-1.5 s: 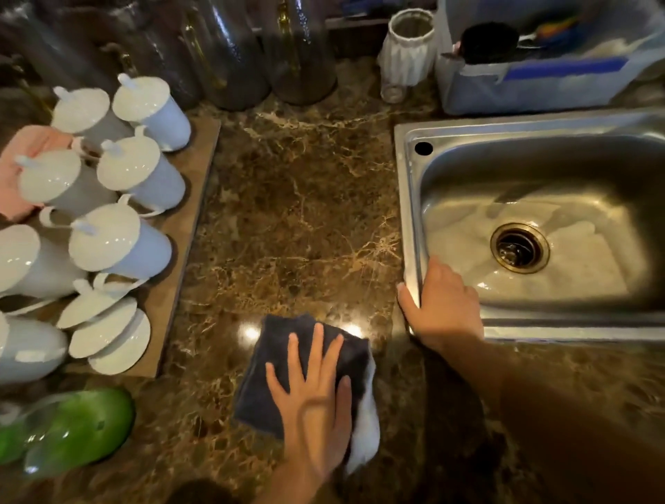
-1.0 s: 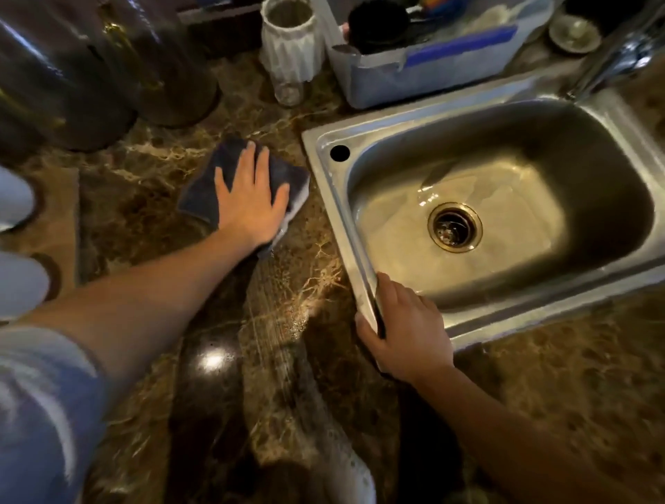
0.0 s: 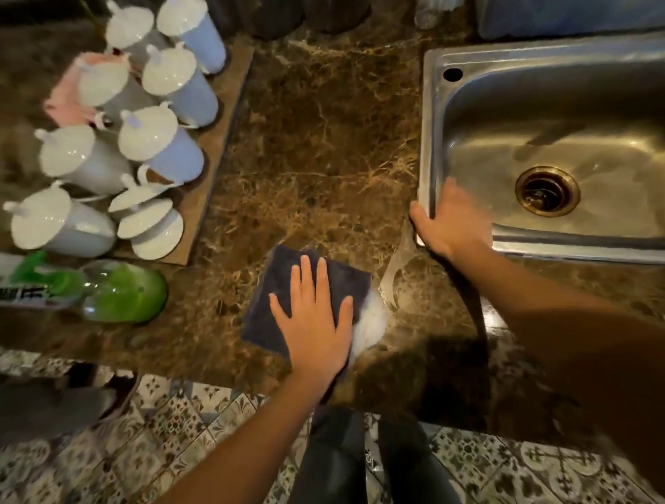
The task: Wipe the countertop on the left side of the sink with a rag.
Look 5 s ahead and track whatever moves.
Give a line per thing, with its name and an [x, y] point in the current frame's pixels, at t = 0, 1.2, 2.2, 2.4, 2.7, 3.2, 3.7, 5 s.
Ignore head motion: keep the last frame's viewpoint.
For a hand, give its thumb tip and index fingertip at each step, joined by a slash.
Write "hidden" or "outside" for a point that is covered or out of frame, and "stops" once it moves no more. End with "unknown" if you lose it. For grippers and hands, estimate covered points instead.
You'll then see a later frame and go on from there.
dark blue-gray rag: [306, 307] [337, 317] [293, 208] [293, 201] [335, 284] [323, 329] [282, 201] [406, 354]
left hand: [346, 295]/[319, 265] [373, 293]/[381, 283] [326, 191]/[300, 165] [324, 186]/[301, 160] [372, 273]/[348, 240] [355, 311]/[323, 281] [308, 176]/[276, 159] [427, 311]/[378, 304]
right hand: [412, 201]/[442, 190] [463, 220]/[472, 215] [464, 220]/[469, 213] [464, 219]/[470, 213] [466, 218]/[475, 219] [468, 219]/[478, 220] [465, 218]/[471, 217] [466, 222]/[469, 221]

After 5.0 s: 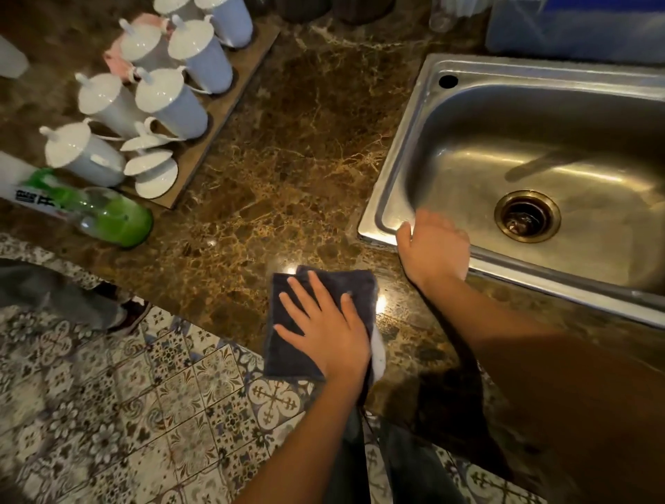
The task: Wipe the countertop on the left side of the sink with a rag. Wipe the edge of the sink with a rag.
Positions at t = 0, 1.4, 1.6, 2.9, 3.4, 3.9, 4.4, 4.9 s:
dark blue-gray rag: [321, 325] [290, 257] [328, 313] [297, 326] [299, 331] [525, 411] [475, 333] [403, 330]
left hand: [346, 292]/[314, 278] [320, 235]/[293, 208] [361, 294]/[333, 259] [228, 251]/[238, 231] [234, 253]/[240, 232] [331, 239]/[327, 204] [340, 246]/[336, 212] [343, 248]/[340, 215]
right hand: [408, 222]/[419, 223] [408, 222]/[419, 221] [410, 217]/[417, 222] [244, 351]/[261, 299] [260, 362]/[259, 308] [454, 399]/[476, 347] [421, 302]/[464, 274] [352, 333]/[359, 288]

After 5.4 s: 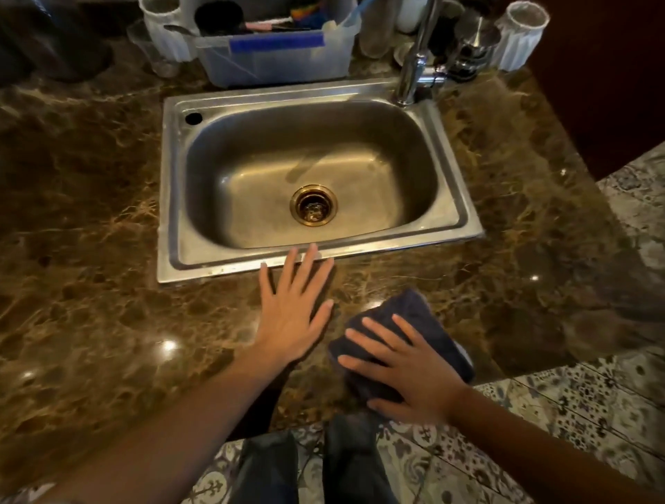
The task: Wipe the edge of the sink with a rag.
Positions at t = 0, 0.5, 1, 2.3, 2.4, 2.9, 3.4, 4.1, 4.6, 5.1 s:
dark blue-gray rag: [402, 349] [496, 282] [400, 321] [568, 294] [570, 288] [581, 278] [557, 246] [529, 134] [562, 278] [554, 182]
left hand: [327, 298]/[326, 260] [351, 286]/[344, 250] [339, 273]/[339, 246] [481, 242]/[464, 210] [478, 243]/[461, 211] [480, 242]/[464, 211] [475, 241]/[461, 210] [473, 238]/[467, 210] [473, 241]/[460, 215] [471, 241]/[464, 205]
right hand: [366, 397]/[342, 351] [463, 313]/[439, 271] [355, 358]/[341, 314] [554, 335]/[515, 301] [562, 330]/[522, 301] [582, 281]/[595, 255] [519, 228]/[547, 210] [499, 136]/[496, 108] [526, 297]/[523, 251] [525, 170]/[528, 145]

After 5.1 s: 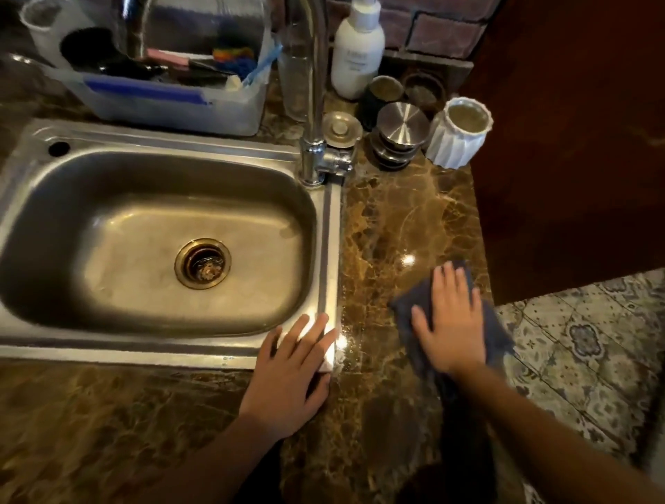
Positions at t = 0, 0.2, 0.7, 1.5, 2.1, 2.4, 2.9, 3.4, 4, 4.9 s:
dark blue-gray rag: [450, 324] [445, 244] [410, 309] [450, 294] [449, 319] [394, 465] outside [346, 353] [353, 245] [354, 302]
left hand: [327, 375]/[333, 327] [328, 374]/[331, 328] [328, 373]/[333, 328] [327, 372]/[330, 327] [327, 375]/[332, 330] [315, 381]/[328, 338] [121, 362]/[127, 318] [128, 361]/[135, 326] [130, 362]/[131, 332] [133, 325]/[146, 332]
right hand: [418, 303]/[440, 268] [414, 226]/[436, 199] [372, 309]/[380, 261] [416, 274]/[448, 248] [407, 302]/[434, 271] [350, 441]/[388, 400] [256, 458]/[304, 425] [322, 310]/[359, 290] [321, 221]/[345, 196] [325, 275]/[346, 251]

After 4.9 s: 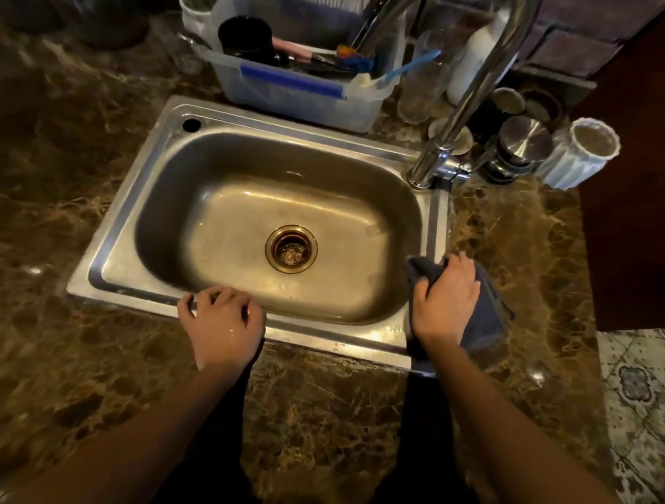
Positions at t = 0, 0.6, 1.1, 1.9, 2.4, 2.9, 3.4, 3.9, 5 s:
dark blue-gray rag: [455, 309] [461, 245] [445, 348] [144, 304] [239, 329] [372, 356] [159, 316] [117, 265] [112, 268]
left hand: [251, 300]/[254, 308] [266, 301]/[260, 312] [265, 314]/[261, 309] [64, 297]/[59, 258] [61, 293]/[57, 252] [61, 292]/[52, 253] [55, 291]/[54, 253] [4, 258]/[36, 238] [12, 196]/[32, 174]
right hand: [428, 278]/[450, 257] [439, 220]/[470, 195] [422, 322]/[452, 299] [91, 305]/[113, 281] [210, 332]/[213, 304] [338, 363]/[349, 329] [114, 326]/[134, 284] [86, 241]/[125, 217] [71, 266]/[102, 226]

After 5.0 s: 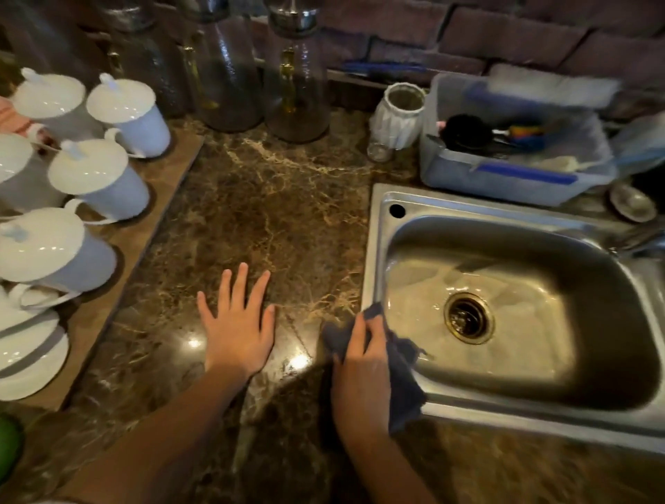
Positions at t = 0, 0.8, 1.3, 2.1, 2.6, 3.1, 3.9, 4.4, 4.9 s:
dark blue-gray rag: [374, 369] [379, 223] [364, 392] [314, 224] [307, 334] [284, 372] [248, 347] [289, 405] [243, 211]
left hand: [271, 303]/[265, 274] [269, 304]/[263, 271] [270, 302]/[264, 271] [266, 307]/[260, 276] [214, 304]/[199, 271] [158, 382]/[153, 341] [148, 379]/[150, 340] [146, 388]/[148, 349] [142, 382]/[138, 343]
right hand: [325, 368]/[352, 324] [360, 200]/[375, 178] [321, 405]/[338, 358] [276, 212]/[299, 185] [261, 336]/[277, 295] [240, 414]/[227, 360] [211, 386]/[198, 338] [274, 445]/[225, 406] [198, 211]/[226, 179]

